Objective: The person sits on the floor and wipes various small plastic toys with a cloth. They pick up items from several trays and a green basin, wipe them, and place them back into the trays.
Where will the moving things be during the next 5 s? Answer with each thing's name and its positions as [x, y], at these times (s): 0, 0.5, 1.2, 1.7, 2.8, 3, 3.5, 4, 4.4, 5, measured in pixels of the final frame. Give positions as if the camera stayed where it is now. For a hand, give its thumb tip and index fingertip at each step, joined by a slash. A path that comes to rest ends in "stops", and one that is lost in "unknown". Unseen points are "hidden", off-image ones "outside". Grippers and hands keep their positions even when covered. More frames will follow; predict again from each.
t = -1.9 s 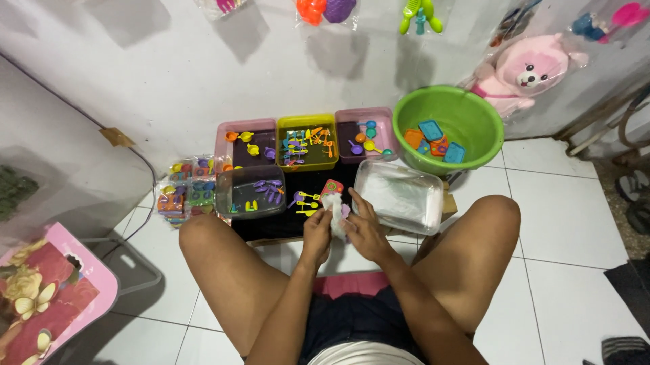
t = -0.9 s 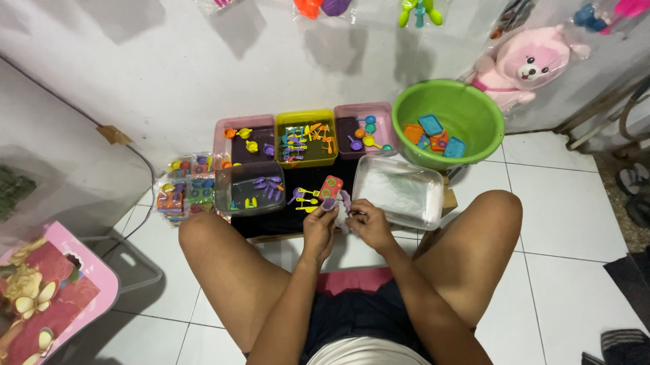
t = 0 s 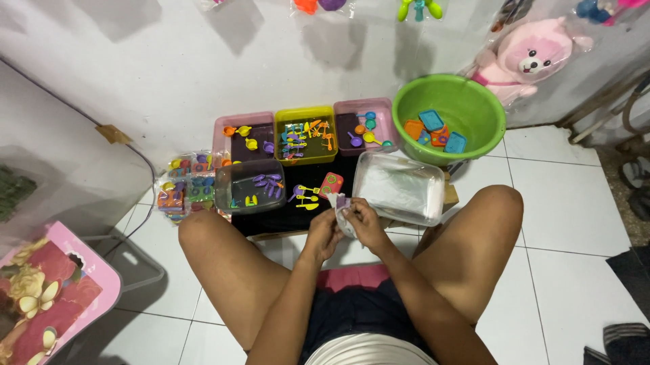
white and purple cloth: [343, 214] [339, 213] [343, 208] [338, 209] [338, 198] [338, 198] [335, 197] [341, 205] [339, 201] [341, 207]
right hand: [342, 213]/[350, 219] [338, 217]/[341, 219] [354, 203]/[348, 201] [343, 214]/[342, 215] [342, 209]/[341, 207] [339, 215]/[342, 210] [339, 216]/[340, 214] [345, 207]/[349, 219] [351, 208]/[349, 212] [346, 210]/[346, 220]

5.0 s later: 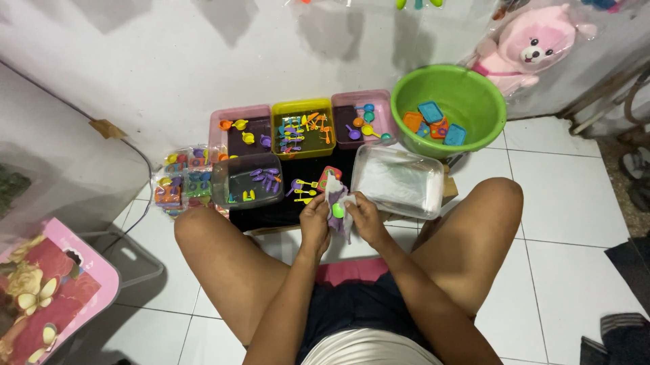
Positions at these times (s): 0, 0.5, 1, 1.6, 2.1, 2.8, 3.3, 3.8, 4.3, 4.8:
white and purple cloth: [338, 201] [341, 198] [345, 194] [339, 187] [338, 187] [341, 192] [341, 199] stops
left hand: [331, 201]/[328, 194] [338, 198]/[336, 199] [339, 196]/[337, 195] [334, 203]/[337, 200] [330, 199]/[333, 199] [335, 198]/[339, 198] [335, 199]/[335, 203] [338, 197]/[335, 200] [345, 203]/[340, 205] [344, 201]/[340, 202]
right hand: [344, 203]/[344, 214] [345, 203]/[345, 206] [343, 209]/[342, 205] [339, 207]/[341, 206] [334, 213]/[339, 211] [338, 214]/[344, 215] [351, 196]/[345, 203] [338, 213]/[337, 215] [346, 210]/[346, 210] [347, 206]/[345, 209]

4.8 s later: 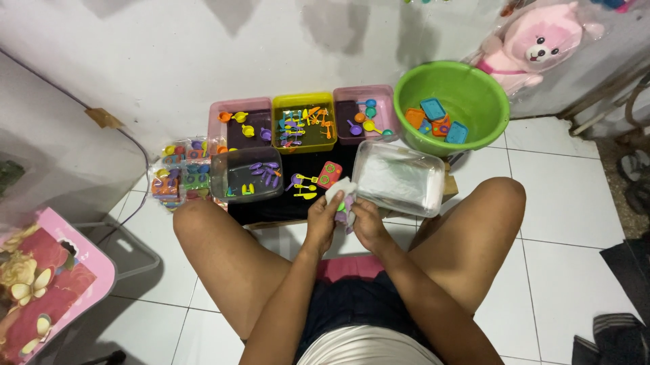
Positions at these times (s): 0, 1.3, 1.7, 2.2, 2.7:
white and purple cloth: [343, 198] [343, 189] [344, 194] [350, 190] [346, 185]
small green plastic toy: [341, 206] hidden hidden [345, 190] [347, 195]
left hand: [347, 195]/[343, 196] [335, 196]/[341, 200] [334, 193]/[340, 199] [344, 204]/[340, 187] [348, 207]/[342, 189]
right hand: [350, 201]/[348, 203] [337, 210]/[344, 209] [342, 197]/[340, 198] [350, 193]/[350, 192] [349, 193]/[345, 201]

